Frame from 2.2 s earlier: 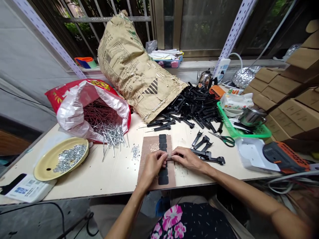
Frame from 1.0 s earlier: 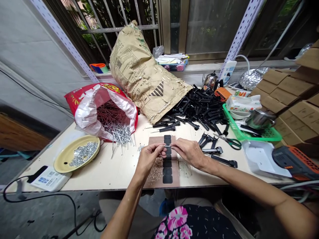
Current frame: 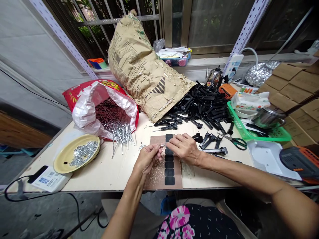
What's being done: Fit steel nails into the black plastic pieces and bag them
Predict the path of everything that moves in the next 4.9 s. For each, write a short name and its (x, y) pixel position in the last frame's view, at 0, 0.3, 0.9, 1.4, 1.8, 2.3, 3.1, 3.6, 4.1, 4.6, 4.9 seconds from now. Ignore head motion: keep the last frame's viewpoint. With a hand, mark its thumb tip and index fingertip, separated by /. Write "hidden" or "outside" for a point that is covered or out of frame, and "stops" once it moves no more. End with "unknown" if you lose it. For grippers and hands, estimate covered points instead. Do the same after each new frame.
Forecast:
black plastic piece with nail: (170, 145) (170, 145) (170, 144) (170, 145) (170, 146) (170, 147) (174, 142) (177, 137) (172, 156) (196, 151) (204, 156)
left hand: (163, 145)/(161, 150) (161, 144)/(162, 148) (159, 144)/(161, 146) (162, 145)/(162, 149) (163, 146)/(163, 151) (163, 147)/(162, 152) (156, 146)/(158, 144) (159, 155)/(158, 144) (160, 154)/(158, 144) (159, 155)/(158, 145) (142, 152)/(142, 147)
right hand: (171, 146)/(169, 148) (168, 145)/(169, 145) (170, 145)/(167, 143) (170, 145)/(169, 145) (170, 145)/(170, 146) (168, 147)/(169, 147) (173, 140)/(173, 140) (175, 148)/(176, 152) (172, 157)/(175, 158) (191, 150)/(193, 150) (160, 132)/(163, 132)

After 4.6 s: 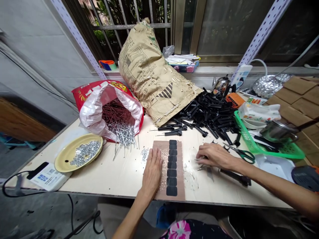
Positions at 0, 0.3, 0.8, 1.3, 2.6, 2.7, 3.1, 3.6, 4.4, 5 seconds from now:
black plastic piece with nail: (201, 160) (210, 166) (210, 166) (210, 166) hidden hidden hidden hidden hidden hidden
black plastic piece with nail: (172, 133) (168, 135) (162, 129) (165, 132) (159, 146) (158, 148) (165, 153) (164, 152) (165, 156) (168, 157)
left hand: (162, 161)/(161, 150) (145, 156)/(146, 151) (142, 149)/(145, 150) (142, 150)/(143, 151) (150, 147)/(149, 147) (153, 150)/(151, 148) (157, 153)/(156, 153) (156, 154)/(154, 154) (157, 155)/(155, 156) (159, 156)/(159, 159)
right hand: (197, 159)/(198, 159) (165, 137)/(168, 138) (161, 128)/(160, 128) (164, 135)/(160, 132) (158, 150)/(155, 148) (160, 152)/(157, 149) (163, 155)/(163, 153) (163, 156)/(162, 153) (164, 158)/(161, 157) (168, 157)/(167, 157)

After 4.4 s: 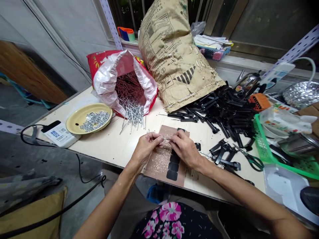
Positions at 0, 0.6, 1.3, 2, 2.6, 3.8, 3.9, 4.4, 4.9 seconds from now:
black plastic piece with nail: (172, 141) (181, 141) (181, 140) (180, 138) (183, 139) (187, 142) (188, 141) (189, 140) (197, 136)
left hand: (165, 138)/(162, 138) (167, 139)/(166, 142) (163, 136)/(164, 136) (164, 138)/(163, 138) (167, 140)/(166, 143) (169, 142)/(169, 143) (169, 142)/(171, 141) (169, 141)/(171, 138) (166, 141)/(167, 132)
right hand: (171, 142)/(168, 141) (175, 142)/(173, 142) (173, 141)/(170, 142) (171, 140)/(171, 141) (172, 141)/(172, 143) (177, 144)/(173, 143) (177, 144)/(174, 142) (179, 142)/(175, 141) (187, 136)/(184, 137)

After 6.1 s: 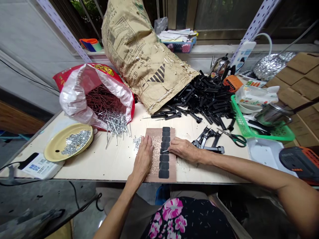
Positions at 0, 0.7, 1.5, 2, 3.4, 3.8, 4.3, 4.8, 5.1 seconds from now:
black plastic piece with nail: (169, 150) (186, 138) stops
black plastic piece with nail: (172, 116) (169, 117) (165, 116) (146, 135) (154, 139) (168, 134) (172, 132) (168, 153) (194, 147)
left hand: (153, 148)/(152, 137) (142, 146)/(142, 136) (131, 140)/(133, 141) (135, 136)/(135, 137) (144, 139)/(145, 138) (145, 142)/(146, 135) (154, 151)/(154, 139) stops
right hand: (171, 150)/(172, 153) (167, 121)/(168, 122) (165, 118)/(161, 117) (149, 138)/(140, 136) (154, 139)/(155, 142) (167, 134)/(166, 134) (171, 141)/(172, 145) (169, 153)/(172, 155) (190, 145)/(193, 147)

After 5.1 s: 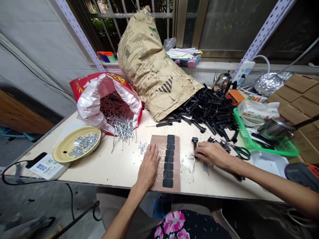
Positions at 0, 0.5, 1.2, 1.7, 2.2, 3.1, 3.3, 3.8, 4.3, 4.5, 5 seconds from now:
black plastic piece with nail: (163, 124) (158, 124) (159, 132) (158, 144) (161, 148) (177, 136) (171, 162) (177, 141) (175, 158) (197, 153) hidden
left hand: (159, 158)/(158, 146) (138, 154)/(139, 148) (137, 148)/(138, 147) (148, 145)/(148, 145) (150, 148)/(151, 146) (158, 155)/(157, 144) (160, 159)/(159, 148) stops
right hand: (195, 153)/(197, 155) (155, 126)/(156, 128) (157, 132)/(153, 132) (159, 145)/(156, 145) (163, 148)/(163, 149) (177, 137)/(177, 139) (175, 152)/(175, 156) (177, 153)/(176, 156) (178, 159)/(180, 161) (196, 151)/(198, 154) (193, 116)/(192, 110)

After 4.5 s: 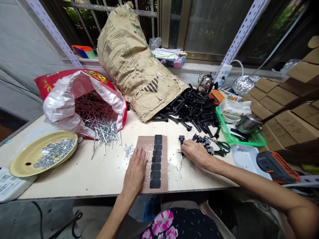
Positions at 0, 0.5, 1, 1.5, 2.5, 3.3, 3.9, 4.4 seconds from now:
black plastic piece with nail: (159, 119) (159, 119) (159, 119) (159, 119) (159, 119) (155, 120) (154, 130) (130, 149)
left hand: (147, 161)/(146, 149) (147, 161)/(145, 149) (146, 161)/(145, 148) (145, 162)/(142, 149) (148, 161)/(146, 151) (117, 156)/(119, 153) (123, 152)/(125, 153) (119, 151)/(119, 152)
right hand: (183, 150)/(185, 152) (178, 116)/(177, 110) (180, 102)/(179, 102) (174, 120)/(175, 120) (170, 158)/(164, 151) (152, 124)/(151, 125) (153, 132)/(147, 131) (131, 151)/(124, 149)

